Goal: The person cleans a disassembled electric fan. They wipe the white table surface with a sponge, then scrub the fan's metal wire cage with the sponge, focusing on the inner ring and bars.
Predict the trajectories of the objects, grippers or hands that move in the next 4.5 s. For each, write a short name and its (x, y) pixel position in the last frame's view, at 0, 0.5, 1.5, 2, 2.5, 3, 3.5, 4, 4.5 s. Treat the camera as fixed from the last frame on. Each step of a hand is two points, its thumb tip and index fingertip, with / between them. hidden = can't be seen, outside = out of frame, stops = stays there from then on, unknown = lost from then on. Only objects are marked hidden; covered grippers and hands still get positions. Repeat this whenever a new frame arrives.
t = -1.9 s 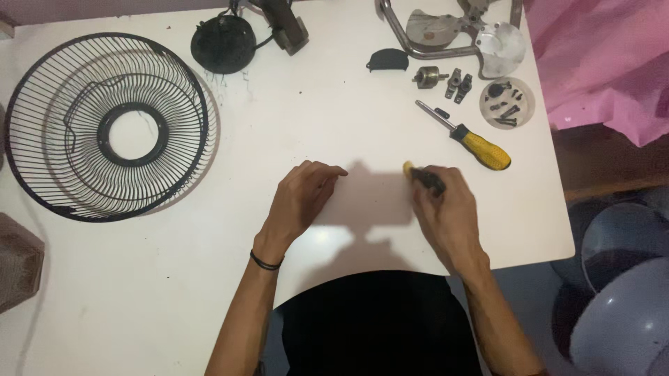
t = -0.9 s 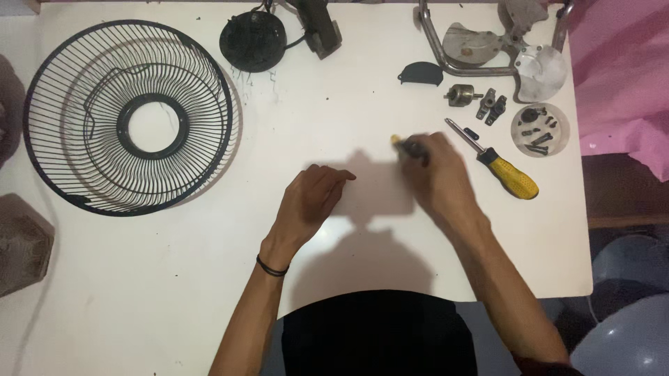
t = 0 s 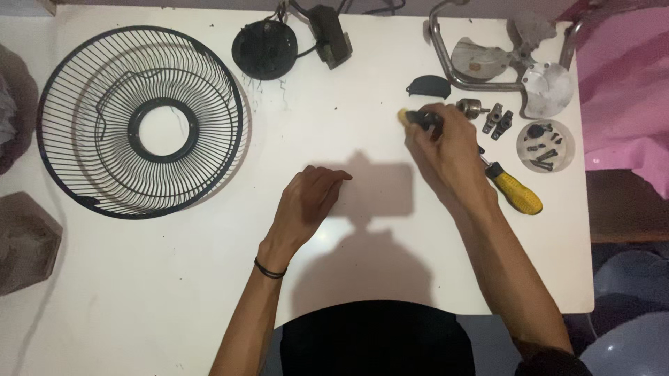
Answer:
black-handled yellow cleaning brush: (419, 119) (398, 95) (311, 102) (248, 81) (241, 80) (234, 88) (257, 133) (276, 112) (254, 116)
black wire fan cage: (148, 124) (148, 124) (148, 124) (114, 103) stops
left hand: (341, 187)/(347, 177) (309, 166)/(315, 154) (250, 156)/(247, 139) (202, 141)/(194, 125) (204, 139)/(196, 121) (198, 144)/(193, 129) (217, 150)/(217, 140) (234, 150)/(236, 139) (232, 149)/(235, 137)
right hand: (409, 124)/(418, 126) (387, 105)/(392, 97) (310, 110)/(307, 94) (260, 97)/(248, 74) (244, 90)/(243, 74) (239, 103)/(235, 91) (265, 136)/(260, 135) (281, 125)/(279, 115) (258, 128)/(255, 117)

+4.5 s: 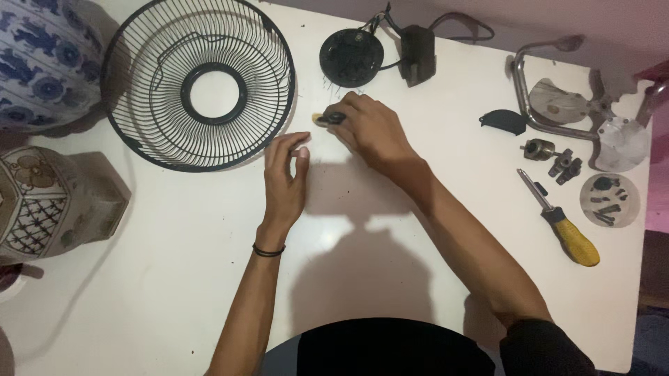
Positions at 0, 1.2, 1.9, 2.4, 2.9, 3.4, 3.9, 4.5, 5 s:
black-handled yellow cleaning brush: (330, 119) (345, 118) (346, 131) (320, 181) (382, 155) (387, 153) (395, 160) (427, 159) (446, 193)
left hand: (306, 149)/(309, 137) (304, 148)/(315, 139) (304, 146)/(316, 140) (286, 149)/(311, 142) (297, 160)/(329, 154) (315, 165)/(341, 157) (324, 170)/(351, 160) (344, 182)/(363, 174) (363, 189)/(378, 185)
right hand: (333, 132)/(330, 120) (349, 125)/(346, 114) (346, 140)/(344, 127) (328, 188)/(317, 183) (383, 165)/(384, 158) (384, 168)/(388, 159) (395, 175)/(403, 167) (420, 172)/(429, 170) (436, 207)/(437, 197)

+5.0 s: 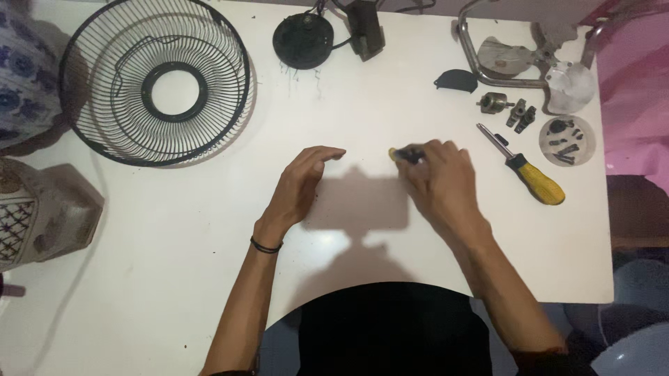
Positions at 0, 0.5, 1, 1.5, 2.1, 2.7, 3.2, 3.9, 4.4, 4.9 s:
black-handled yellow cleaning brush: (407, 155) (405, 184) (399, 220) (404, 239) (402, 247) (371, 221) (371, 171) (321, 193) (302, 197) (300, 214)
left hand: (322, 158)/(342, 156) (336, 168)/(350, 164) (358, 193)/(370, 178) (366, 199)/(374, 184) (356, 190)/(362, 177) (332, 179)/(343, 169) (317, 168)/(333, 165) (290, 156)/(317, 156) (274, 157)/(314, 162) (267, 187)/(310, 189)
right hand: (400, 170)/(399, 160) (401, 194)/(397, 181) (404, 233)/(400, 215) (400, 254)/(404, 235) (385, 256)/(392, 250) (368, 229)/(363, 217) (361, 182)/(364, 174) (323, 203)/(315, 191) (309, 214)/(302, 200) (308, 234)/(291, 223)

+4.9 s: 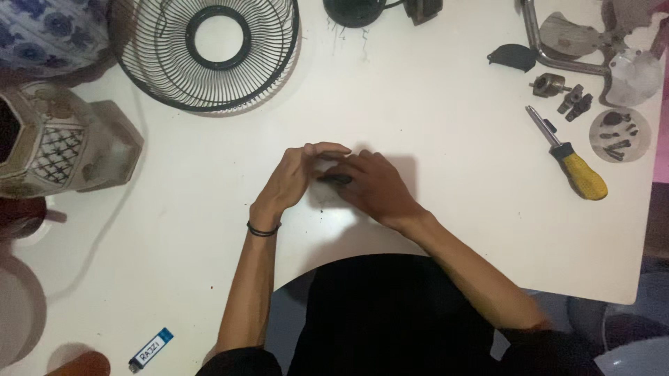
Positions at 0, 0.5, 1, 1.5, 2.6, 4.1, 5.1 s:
black-handled yellow cleaning brush: (333, 179) (381, 173) (334, 203) (319, 205) (374, 251) (339, 235) (334, 253)
left hand: (308, 144)/(347, 155) (319, 186)/(341, 169) (303, 181)/(325, 172) (283, 195)/(316, 180) (336, 206)/(358, 196) (281, 242)/(336, 204) (258, 235)/(317, 220)
right hand: (339, 200)/(323, 187) (375, 186)/(373, 175) (336, 210)/(331, 196) (323, 229)/(313, 210) (368, 262)/(373, 242) (336, 250)/(332, 231) (328, 264)/(323, 244)

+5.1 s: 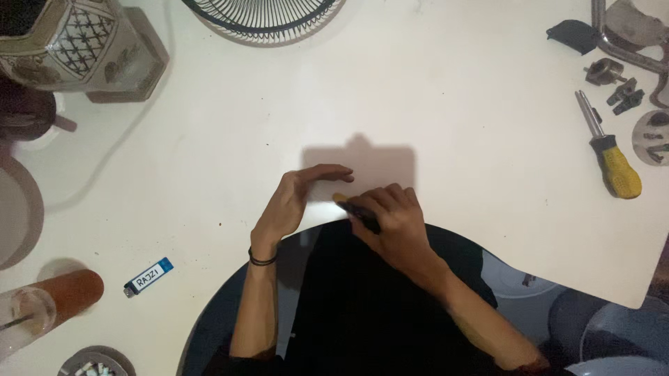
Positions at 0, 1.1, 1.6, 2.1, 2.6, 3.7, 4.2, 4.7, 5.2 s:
black-handled yellow cleaning brush: (356, 211) (386, 220) (490, 135) (499, 94) (435, 41) outside outside (549, 2) outside
black wire fan cage: (261, 10) (261, 10) (261, 10) (261, 10) (261, 10) outside outside outside outside
left hand: (291, 176)/(345, 174) (365, 159)/(399, 161) (456, 124)/(463, 118) (460, 75)/(469, 62) (331, 3)/outside (179, 11)/outside (190, 12)/outside (337, 43)/outside (419, 59)/(390, 10)
right hand: (349, 221)/(347, 200) (379, 231)/(383, 212) (489, 139)/(481, 132) (497, 103)/(497, 98) (436, 47)/(432, 44) outside outside (549, 11)/outside outside

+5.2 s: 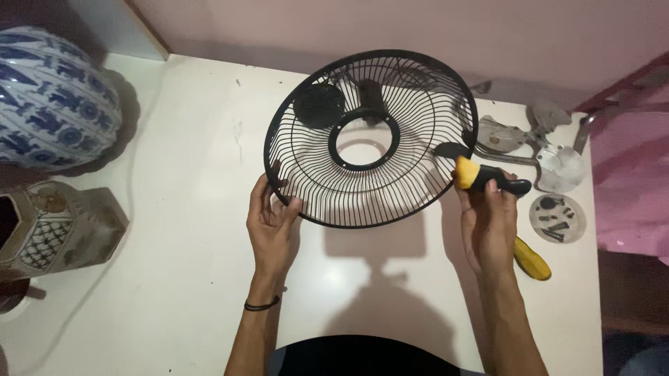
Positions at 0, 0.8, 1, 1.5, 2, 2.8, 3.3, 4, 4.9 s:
black-handled yellow cleaning brush: (488, 178) (508, 195) (506, 198) (505, 211) (497, 215) (464, 227) (471, 212) (424, 202) (432, 181)
black wire fan cage: (370, 139) (396, 164) (396, 183) (393, 202) (388, 216) (370, 216) stops
left hand: (301, 200)/(276, 170) (304, 204)/(294, 194) (302, 205)/(293, 198) (274, 225)/(294, 182) (293, 222)/(294, 187) (307, 245)/(304, 193) (339, 229)/(343, 207) (396, 230)/(394, 179) (394, 235)/(393, 186)
right hand: (494, 184)/(488, 166) (521, 198)/(498, 182) (520, 198)/(501, 187) (511, 211)/(501, 197) (504, 214)/(490, 198) (464, 224)/(459, 208) (466, 219)/(470, 208) (424, 217)/(417, 202) (425, 195)/(422, 176)

